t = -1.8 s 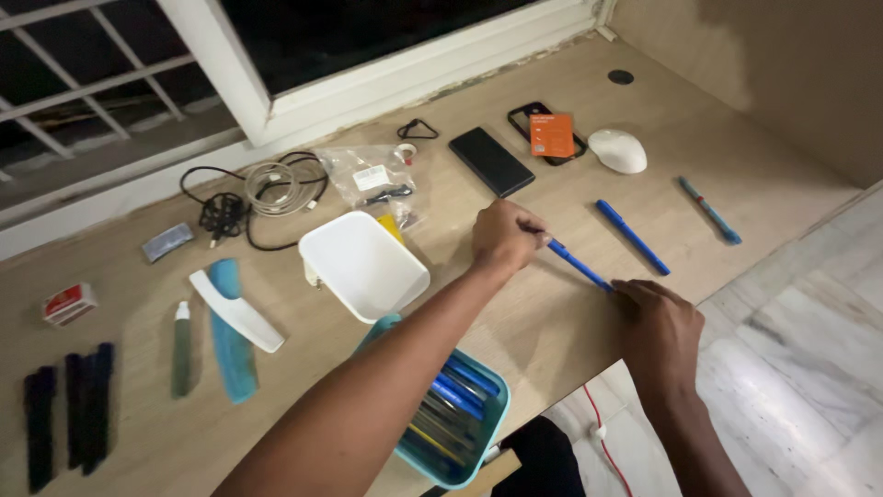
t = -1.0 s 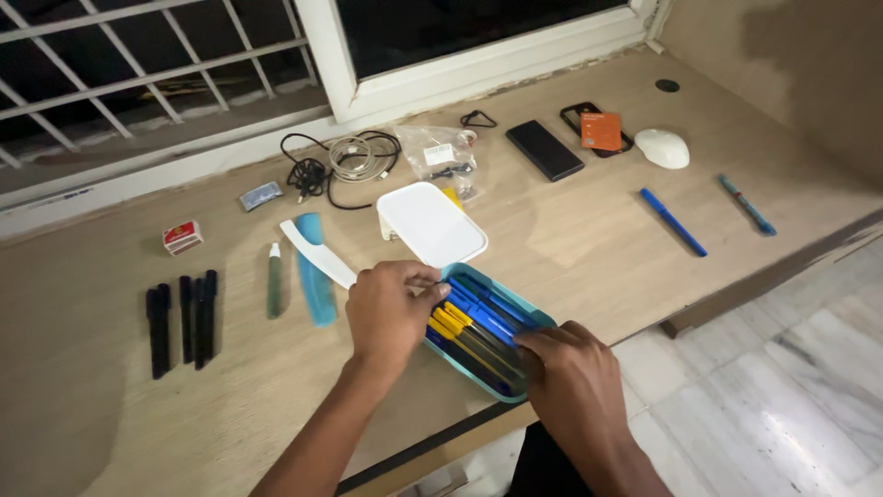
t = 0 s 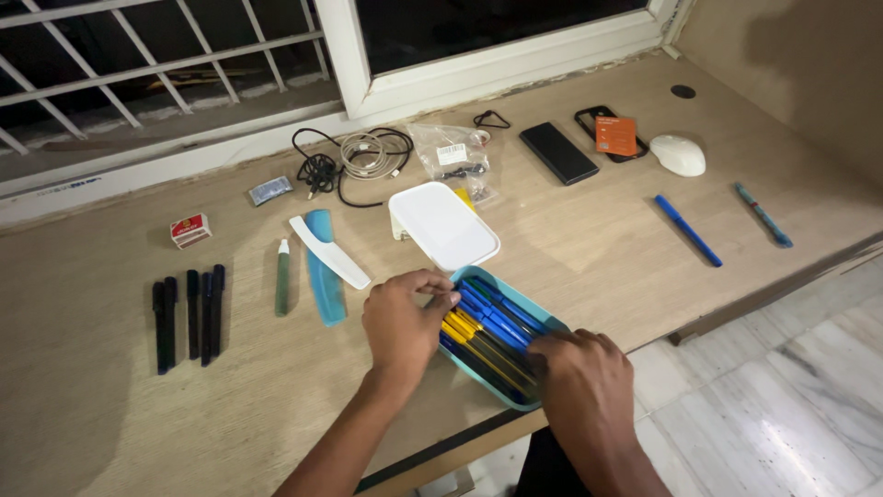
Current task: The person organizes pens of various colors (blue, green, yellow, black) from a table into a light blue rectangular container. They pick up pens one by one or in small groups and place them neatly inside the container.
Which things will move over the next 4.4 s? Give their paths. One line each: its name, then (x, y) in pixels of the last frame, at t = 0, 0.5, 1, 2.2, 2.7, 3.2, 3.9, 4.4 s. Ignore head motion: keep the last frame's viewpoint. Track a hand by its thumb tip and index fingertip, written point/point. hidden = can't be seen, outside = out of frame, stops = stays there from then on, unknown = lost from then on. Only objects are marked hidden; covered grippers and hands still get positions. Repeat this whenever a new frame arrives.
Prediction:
blue pen: (687, 231) (687, 231) (687, 231) (689, 234) (599, 256) (499, 320) (490, 332) (485, 328)
left hand: (454, 295)/(448, 286) (482, 261)/(476, 257) (567, 236)/(573, 236) (657, 197)/(657, 189) (548, 231)/(546, 217) (455, 296)/(459, 282) (451, 300)/(455, 290) (448, 302)/(449, 299)
right hand: (540, 356)/(534, 356) (579, 313)/(586, 316) (709, 275)/(714, 267) (730, 268)/(723, 263) (657, 291)/(660, 279) (557, 357)/(552, 345) (531, 371)/(524, 362) (523, 362)/(518, 357)

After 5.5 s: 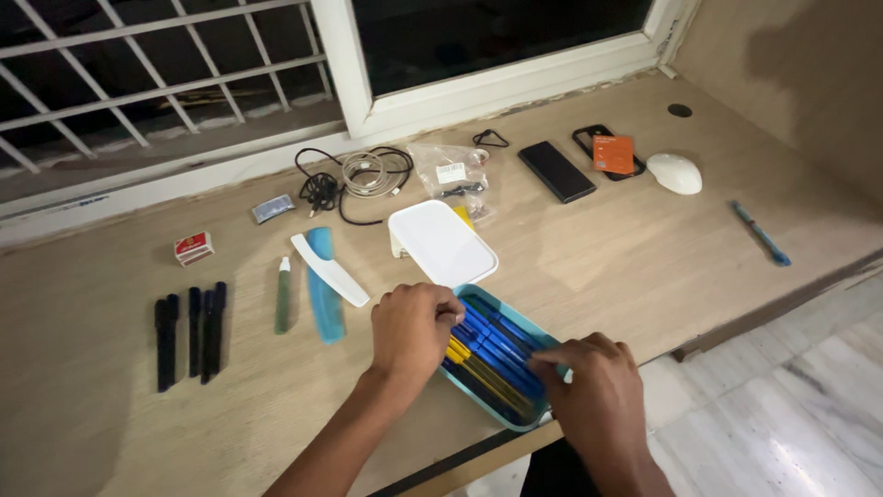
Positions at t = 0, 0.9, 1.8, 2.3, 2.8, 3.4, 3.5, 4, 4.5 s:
teal patterned pen: (760, 233) (760, 233) (782, 229) (756, 234) (694, 244) (513, 305) (496, 313) (504, 319) (503, 323)
left hand: (457, 312)/(461, 312) (585, 269)/(592, 270) (668, 203)/(664, 190) (676, 204)/(675, 193) (648, 221)/(648, 223) (465, 278)/(466, 276) (454, 283)/(454, 279) (467, 295)/(463, 282) (455, 294)/(459, 288)
right hand: (540, 367)/(535, 356) (739, 270)/(742, 263) (804, 265)/(810, 253) (808, 273)/(790, 257) (741, 276)/(738, 267) (565, 332)/(561, 323) (550, 344)/(544, 335) (546, 346)/(544, 342) (554, 350)/(543, 339)

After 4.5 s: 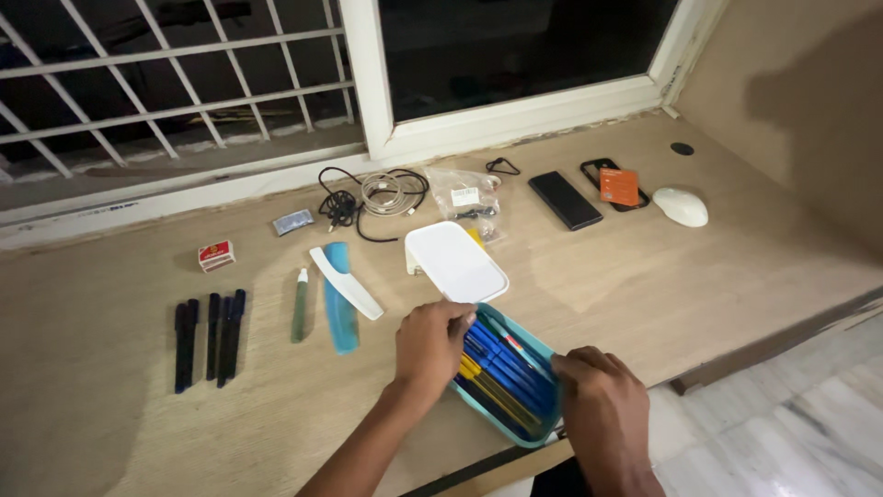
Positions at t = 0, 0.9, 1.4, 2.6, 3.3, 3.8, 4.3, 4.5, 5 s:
teal patterned pen: (516, 345) (242, 444) stops
open light blue rectangular container: (501, 374) (351, 434) (250, 483) outside stops
black pen: (236, 335) (236, 335) (236, 335) (217, 326) (233, 318) (229, 398) outside outside outside
left hand: (470, 314)/(474, 309) (283, 398)/(293, 382) (165, 466)/(173, 443) (221, 385)/(207, 377) (211, 374)/(199, 372) (131, 443)/(135, 427) outside outside outside
right hand: (566, 373)/(555, 361) (416, 391)/(406, 384) (328, 418)/(318, 412) (250, 289)/(225, 268) (244, 280)/(225, 261) (304, 368)/(302, 356) outside/(303, 469) outside/(306, 475) outside/(313, 488)

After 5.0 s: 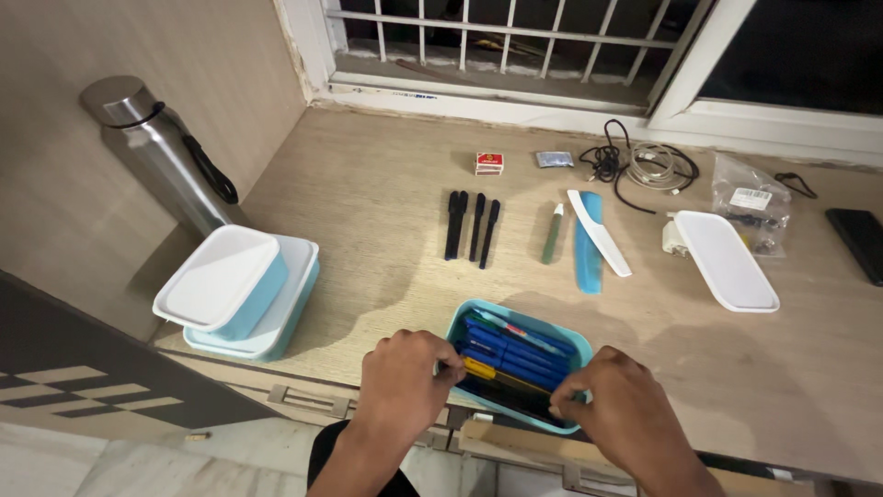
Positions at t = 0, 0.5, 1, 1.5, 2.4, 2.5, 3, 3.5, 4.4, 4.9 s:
black pen: (488, 233) (488, 233) (488, 233) (488, 233) (490, 227) (496, 243) (507, 371) (507, 390) (508, 385) hidden
left hand: (457, 377)/(457, 368) (463, 375)/(461, 368) (464, 325)/(465, 320) (482, 280)/(466, 272) (451, 243)/(446, 228) (448, 251)/(446, 239) (449, 360)/(451, 347) (451, 366)/(450, 358) (454, 359)/(457, 353) (478, 353)/(481, 341)
right hand: (555, 409)/(557, 400) (556, 412)/(553, 403) (558, 360)/(561, 354) (518, 233)/(504, 215) (531, 220)/(535, 195) (545, 245)/(546, 229) (564, 390)/(568, 378) (556, 411)/(560, 394) (550, 398)/(549, 378) (512, 412)/(512, 366)

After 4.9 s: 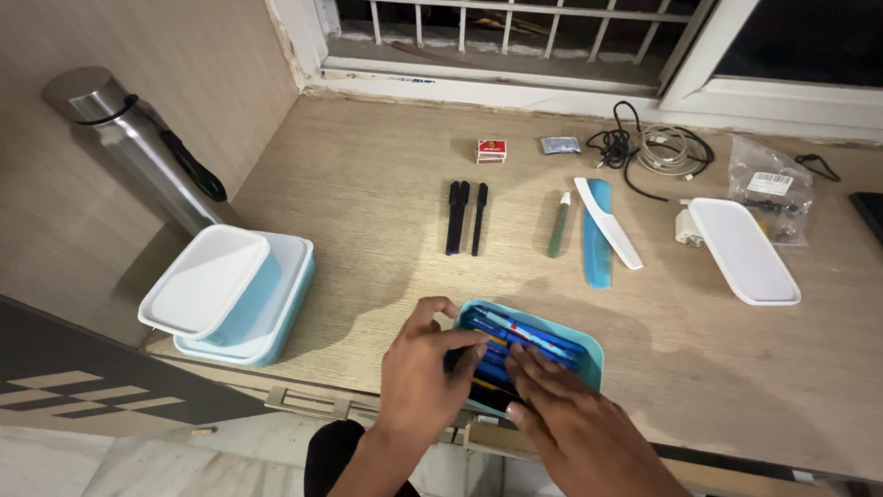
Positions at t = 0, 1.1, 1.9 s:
left hand: (479, 348)/(482, 336) (456, 279)/(448, 264) (478, 256)/(468, 252)
right hand: (516, 408)/(515, 360) (538, 269)/(531, 255) (485, 195)/(477, 189)

